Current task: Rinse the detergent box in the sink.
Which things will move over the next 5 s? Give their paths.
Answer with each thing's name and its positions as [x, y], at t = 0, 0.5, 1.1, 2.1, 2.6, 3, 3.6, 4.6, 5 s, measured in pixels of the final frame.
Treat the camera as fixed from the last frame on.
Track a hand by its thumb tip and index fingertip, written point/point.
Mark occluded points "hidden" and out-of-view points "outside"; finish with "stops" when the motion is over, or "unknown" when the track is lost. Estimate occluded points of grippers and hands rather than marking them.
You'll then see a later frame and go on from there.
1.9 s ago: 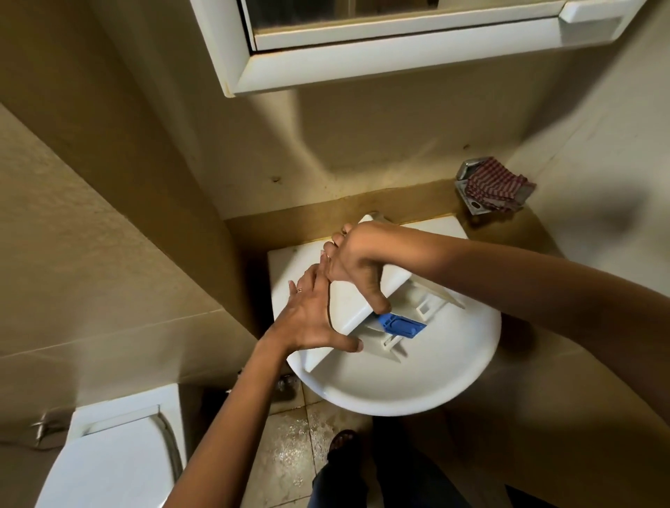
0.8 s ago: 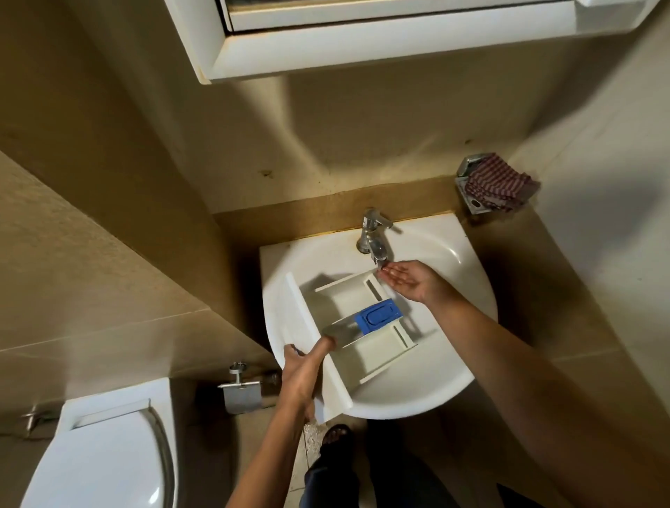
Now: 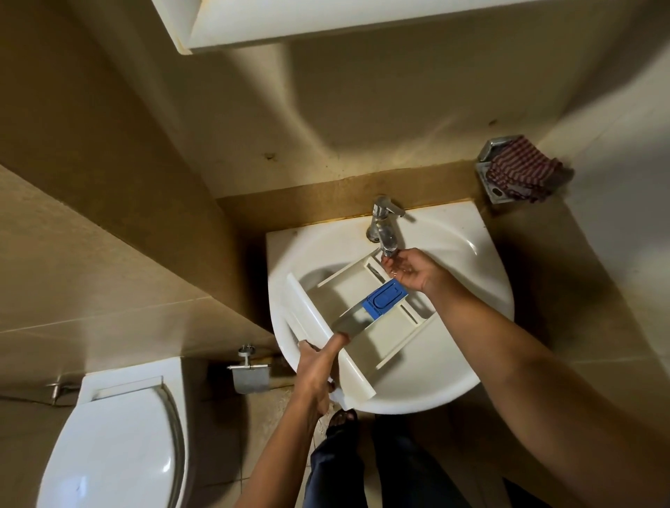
white detergent drawer with blue insert: [352, 319] [356, 329] [347, 326] [359, 327] [379, 338] [380, 323] [381, 327] [374, 326] [368, 320]
left hand: [346, 337]/[332, 341] [360, 330]/[337, 348] [349, 332]/[319, 345] [345, 334]/[339, 346] [353, 336]/[344, 338] [347, 320]/[352, 323] [354, 323]/[353, 328] [358, 324]/[358, 327] [354, 323]/[349, 321]
right hand: [389, 259]/[383, 255] [370, 294]/[360, 302] [383, 256]/[377, 255] [399, 262]/[392, 263] [389, 258]/[381, 257] [388, 256]/[381, 253] [389, 279]/[384, 285] [362, 345]/[361, 335] [356, 341]/[353, 339]

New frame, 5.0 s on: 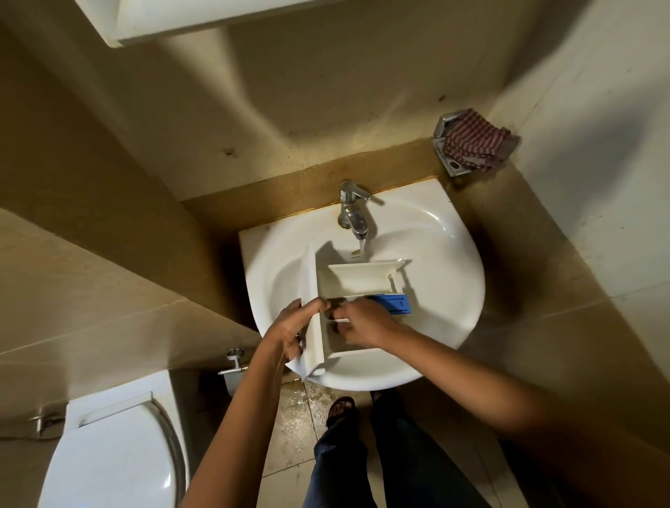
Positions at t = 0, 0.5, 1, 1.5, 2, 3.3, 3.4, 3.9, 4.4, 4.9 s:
white detergent drawer with blue insert: [345, 302] [325, 299] [313, 305] [326, 302] [326, 307] [309, 302] [306, 300] [298, 284] [311, 286] [336, 295]
left hand: [331, 306]/[328, 305] [321, 297]/[306, 294] [316, 300]/[261, 294] [316, 296]/[290, 297] [316, 302]/[288, 300] [298, 307]/[273, 298] [299, 303]/[275, 296] [302, 301]/[276, 301] [324, 298]/[293, 307] [364, 314]/[330, 330]
right hand: [337, 324]/[335, 323] [331, 318]/[332, 316] [365, 245]/[358, 245] [344, 243]/[340, 240] [342, 268]/[344, 245] [334, 273]/[346, 282] [318, 282]/[318, 285] [321, 292]/[313, 279] [358, 267]/[350, 266] [357, 238]/[350, 236]

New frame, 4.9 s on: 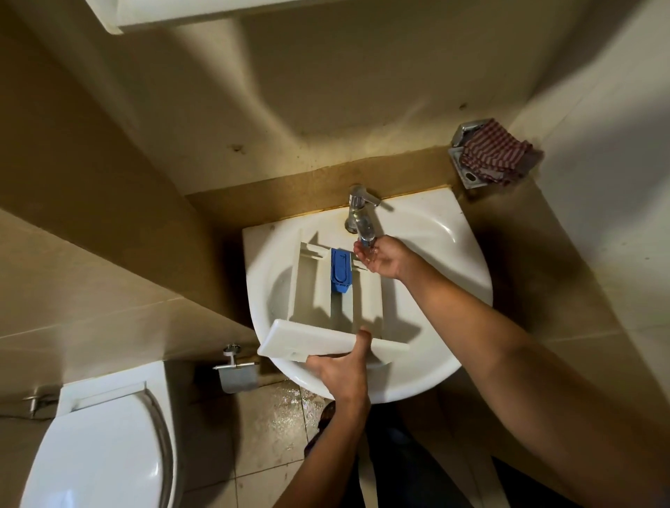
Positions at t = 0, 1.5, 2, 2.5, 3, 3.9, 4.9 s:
white detergent drawer with blue insert: [337, 304] [334, 311] [333, 310] [333, 311] [328, 308] [333, 311] [326, 321]
left hand: [364, 327]/[328, 339] [365, 330]/[331, 346] [357, 331]/[330, 347] [359, 332]/[332, 348] [354, 327]/[330, 342] [360, 329]/[332, 346] [328, 326]/[342, 341]
right hand: [363, 245]/[356, 243] [363, 307]/[347, 293] [366, 283]/[359, 258] [364, 283]/[340, 251] [357, 278]/[355, 234] [360, 263]/[367, 257] [374, 255]/[370, 259]

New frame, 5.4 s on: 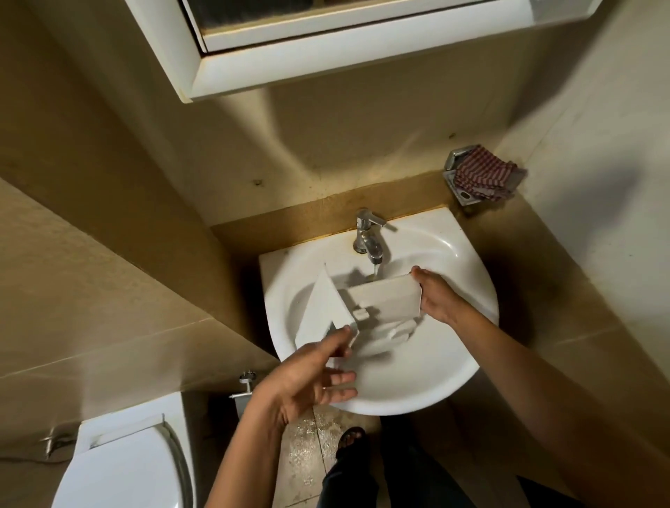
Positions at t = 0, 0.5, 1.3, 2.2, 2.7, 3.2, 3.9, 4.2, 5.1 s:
white detergent drawer with blue insert: [361, 314] [374, 320] [377, 320] [360, 330] [359, 326] [348, 326] stops
left hand: [354, 328]/[356, 349] [337, 307]/[319, 298] [341, 301]/[338, 305] [336, 300]/[349, 324] [335, 304]/[341, 327] [312, 304]/[322, 329] [315, 302]/[320, 332] [323, 307]/[314, 331] [316, 308]/[317, 336]
right hand: [412, 271]/[406, 276] [415, 270]/[412, 272] [401, 264]/[404, 270] [346, 286]/[339, 289] [371, 283]/[368, 283] [377, 267]/[370, 262] [341, 321]/[333, 299] [364, 316]/[356, 291] [373, 264]/[367, 259]

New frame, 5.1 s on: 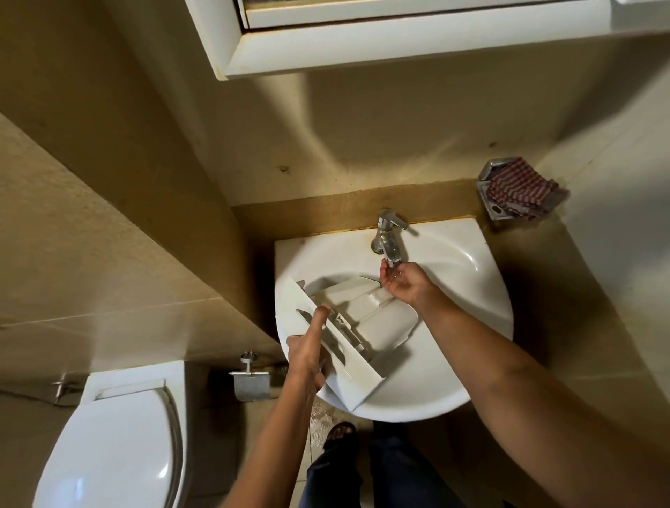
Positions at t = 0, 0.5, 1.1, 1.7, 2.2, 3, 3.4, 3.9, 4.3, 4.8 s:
white detergent drawer with blue insert: [351, 325] [344, 324] [345, 326] [341, 330] [335, 333] [335, 329] [330, 327] [327, 319] stops
left hand: [325, 304]/[322, 331] [319, 303]/[327, 332] [325, 309]/[332, 335] [325, 322]/[307, 347] [319, 321]/[303, 346] [310, 329]/[312, 344] [310, 335]/[297, 340] [307, 327]/[293, 333] stops
right hand: [389, 267]/[383, 261] [356, 322]/[339, 315] [395, 312]/[388, 292] [390, 263]/[384, 264] [380, 276]/[378, 277] [393, 265]/[388, 265] [390, 267]/[383, 262] [396, 272]/[391, 268] [369, 285]/[361, 284] [387, 272]/[381, 273]

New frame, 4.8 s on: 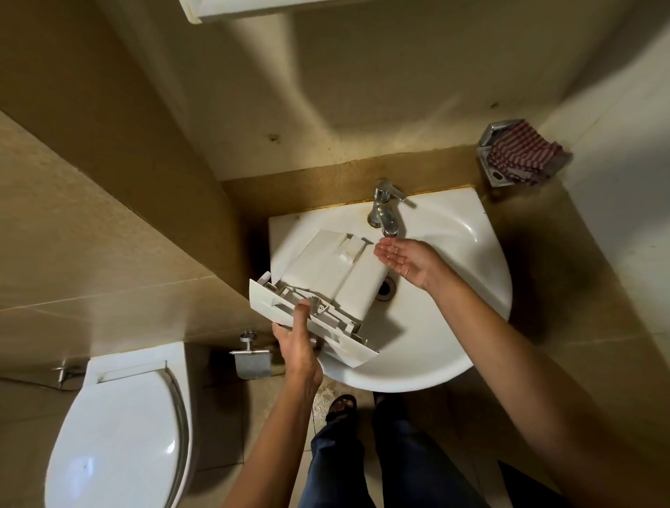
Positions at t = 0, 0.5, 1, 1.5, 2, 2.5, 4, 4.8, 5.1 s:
white detergent drawer with blue insert: [323, 290] [330, 291] [349, 306] [349, 308] [340, 315] [338, 309] [353, 312] [359, 305] [350, 282]
left hand: [309, 301]/[292, 305] [307, 302]/[303, 308] [326, 307]/[315, 315] [342, 305]/[315, 322] [335, 306]/[305, 330] [325, 304]/[308, 322] [346, 296]/[348, 320] [343, 289]/[351, 312] [312, 267]/[321, 278]
right hand: [384, 244]/[379, 246] [391, 240]/[382, 236] [392, 248]/[387, 250] [372, 274]/[372, 249] [363, 286]/[347, 265] [397, 243]/[392, 244] [356, 273]/[348, 257] [350, 251]/[336, 271] [351, 247]/[349, 244]

